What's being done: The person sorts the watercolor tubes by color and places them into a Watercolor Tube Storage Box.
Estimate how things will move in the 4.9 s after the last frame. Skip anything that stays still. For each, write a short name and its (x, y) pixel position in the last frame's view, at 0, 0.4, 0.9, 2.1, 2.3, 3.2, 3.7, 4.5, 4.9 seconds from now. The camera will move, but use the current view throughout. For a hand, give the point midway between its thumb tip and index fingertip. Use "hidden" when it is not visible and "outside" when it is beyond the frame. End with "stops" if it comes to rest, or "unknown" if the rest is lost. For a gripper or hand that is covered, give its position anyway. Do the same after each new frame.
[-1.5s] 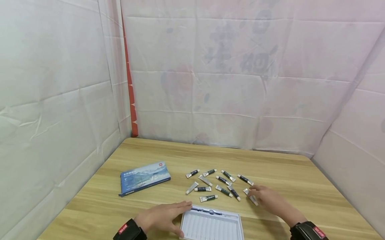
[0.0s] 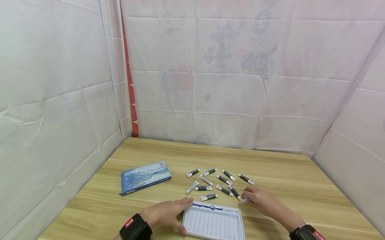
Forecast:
silver watercolor tube: (246, 200) (239, 206) (232, 223) (237, 228) stops
silver watercolor tube: (192, 187) (192, 187) (192, 187) (192, 187) (192, 187) (191, 189) (191, 188) (218, 205) (225, 222)
right hand: (252, 203) (242, 210) (237, 233) (239, 238) (233, 222) (195, 197) (195, 193) (220, 211) (230, 229)

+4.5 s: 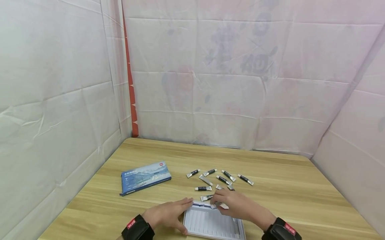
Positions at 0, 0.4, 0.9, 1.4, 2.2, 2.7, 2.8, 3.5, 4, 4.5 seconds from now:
silver watercolor tube: (218, 205) (225, 222) (230, 229) (233, 228) (232, 228) stops
silver watercolor tube: (206, 180) (206, 180) (206, 180) (206, 180) (206, 180) (206, 180) (206, 180) (205, 184) (209, 191) (213, 202)
right hand: (220, 211) (230, 229) (237, 237) (237, 236) (237, 236) (215, 184) (213, 185) (209, 189) (213, 195) (217, 207)

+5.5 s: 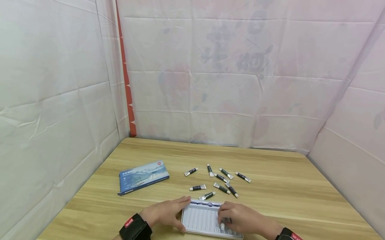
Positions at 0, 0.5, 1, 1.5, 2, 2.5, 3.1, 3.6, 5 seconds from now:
dark blue watercolor tube: (243, 177) (243, 177) (243, 177) (243, 177) (241, 175) (240, 175) (237, 179) (225, 195) (221, 225)
right hand: (227, 229) (231, 232) (230, 233) (230, 233) (241, 180) (247, 177) (243, 182) (227, 200) (226, 229)

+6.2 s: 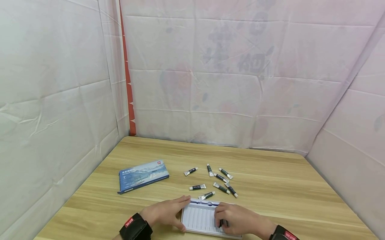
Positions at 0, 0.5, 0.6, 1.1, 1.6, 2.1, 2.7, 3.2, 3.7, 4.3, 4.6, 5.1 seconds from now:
dark blue watercolor tube: (221, 178) (221, 178) (221, 178) (219, 176) (220, 175) (216, 185) (214, 202) (213, 212) (211, 217) (217, 222) stops
right hand: (226, 231) (225, 226) (223, 213) (225, 178) (226, 179) (222, 189) (218, 207) (215, 217) (216, 223) (221, 229) (221, 230) (221, 222)

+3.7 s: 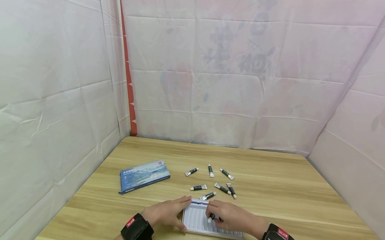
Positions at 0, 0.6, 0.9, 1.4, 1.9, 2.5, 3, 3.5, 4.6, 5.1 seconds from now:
dark watercolor tube: (232, 190) (232, 190) (232, 190) (232, 190) (232, 191) (234, 191) (230, 191) (224, 197) (209, 218) (214, 222)
right hand: (217, 224) (222, 230) (222, 231) (222, 223) (239, 194) (239, 195) (236, 196) (228, 203) (213, 225) (218, 228)

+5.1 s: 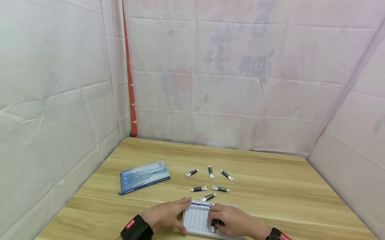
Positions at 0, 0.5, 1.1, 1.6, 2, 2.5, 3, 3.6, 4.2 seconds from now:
dark watercolor tube: (199, 189) (199, 189) (199, 189) (199, 189) (196, 189) (197, 189) (206, 195) (206, 208) (204, 217)
right hand: (218, 230) (218, 232) (217, 232) (208, 204) (200, 193) (201, 194) (209, 201) (208, 215) (207, 224)

